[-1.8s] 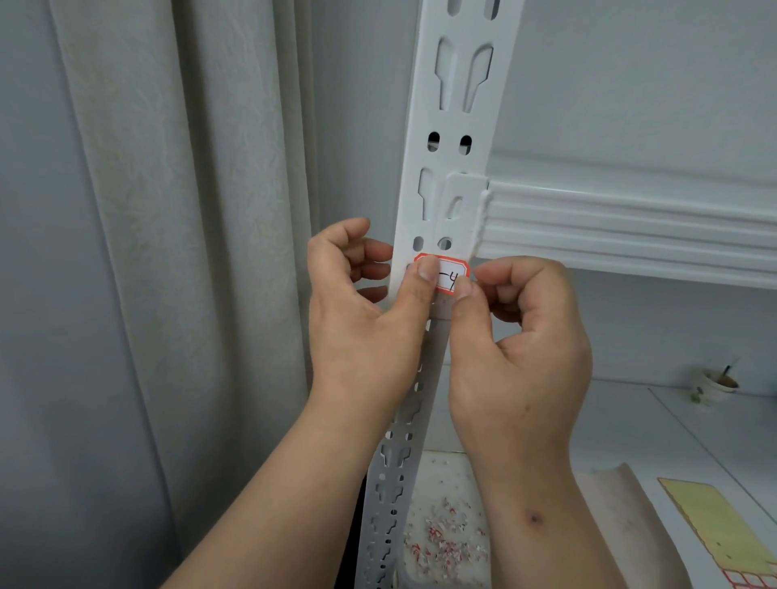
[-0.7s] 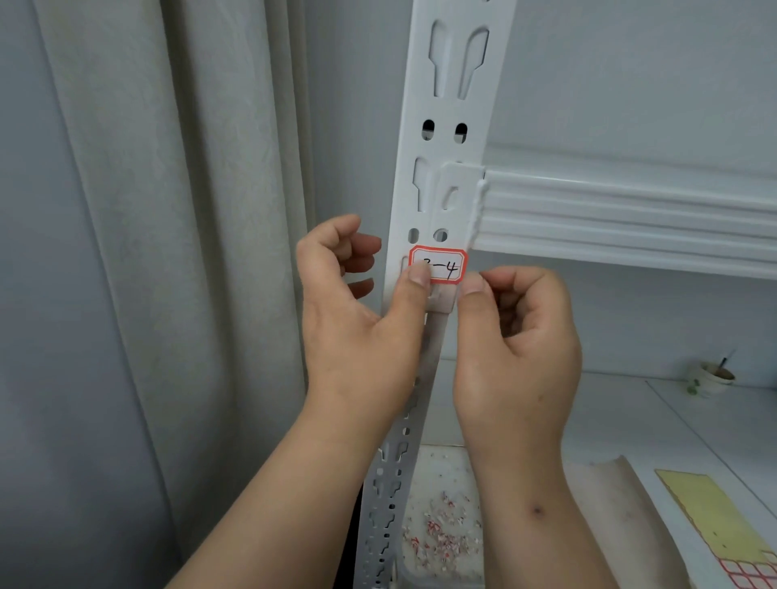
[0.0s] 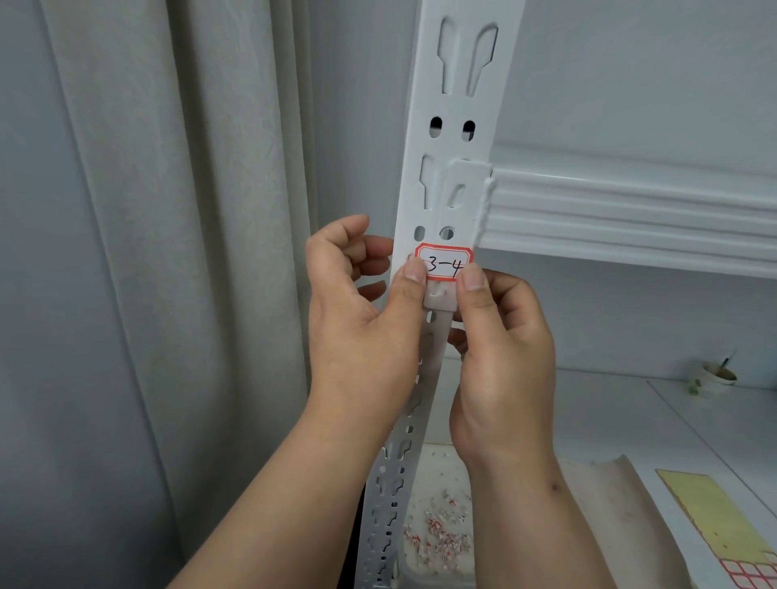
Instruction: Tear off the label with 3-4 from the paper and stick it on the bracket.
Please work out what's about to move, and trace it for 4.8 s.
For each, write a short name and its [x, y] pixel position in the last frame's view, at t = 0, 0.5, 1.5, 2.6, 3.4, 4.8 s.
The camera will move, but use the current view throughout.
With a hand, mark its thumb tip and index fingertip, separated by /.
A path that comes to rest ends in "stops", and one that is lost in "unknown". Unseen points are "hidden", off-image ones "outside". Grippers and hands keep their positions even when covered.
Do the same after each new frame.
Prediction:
left hand: [425, 259]/[381, 217] [418, 261]/[386, 225] [416, 259]/[384, 226] [432, 264]/[391, 234] [427, 269]/[399, 245] [427, 227]/[399, 236]
right hand: [467, 264]/[452, 278] [459, 265]/[447, 272] [457, 260]/[411, 253] [452, 272]/[452, 263] [453, 272]/[445, 270] [465, 238]/[445, 259]

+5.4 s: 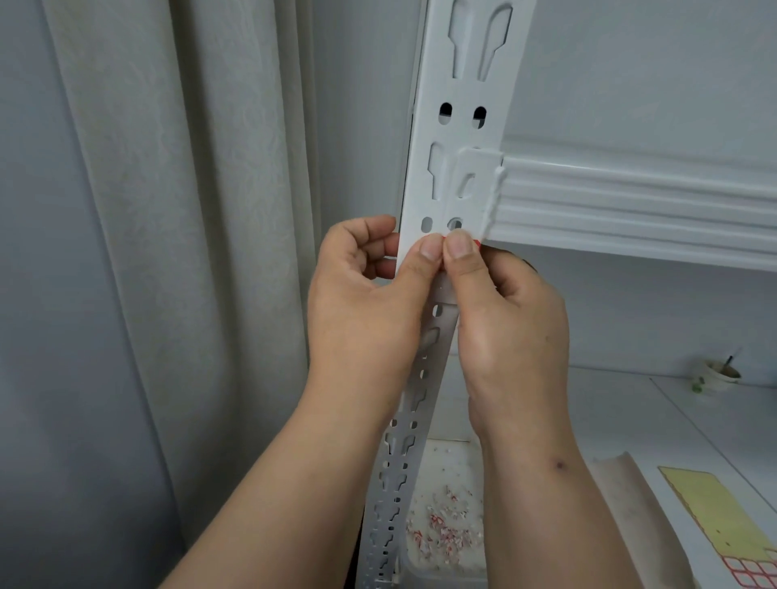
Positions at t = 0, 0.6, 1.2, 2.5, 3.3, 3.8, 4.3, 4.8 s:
left hand: [440, 229]/[401, 215] [433, 250]/[419, 231] [423, 248]/[421, 236] [424, 252]/[416, 233] [422, 250]/[417, 238] [429, 229]/[417, 238] [430, 245]/[419, 242] [420, 255]/[414, 235]
right hand: [462, 227]/[434, 258] [462, 251]/[432, 253] [463, 258]/[425, 257] [475, 254]/[436, 244] [465, 264]/[433, 245] [470, 227]/[425, 244] [463, 247]/[429, 243] [459, 264]/[435, 241]

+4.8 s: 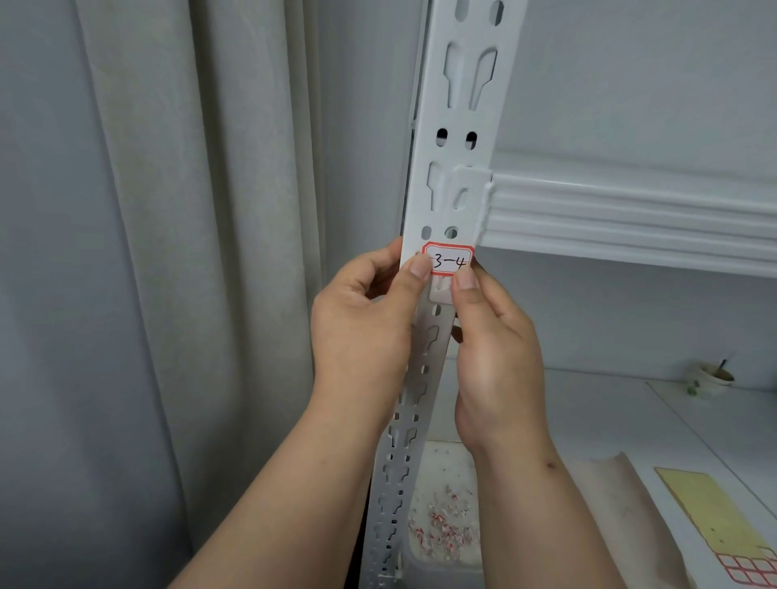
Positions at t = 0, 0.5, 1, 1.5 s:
left hand: [421, 259]/[415, 241] [420, 256]/[417, 244] [420, 241]/[419, 248] [417, 263]/[413, 234]
right hand: [455, 267]/[433, 247] [458, 267]/[435, 249] [467, 246]/[432, 253] [460, 266]/[439, 249]

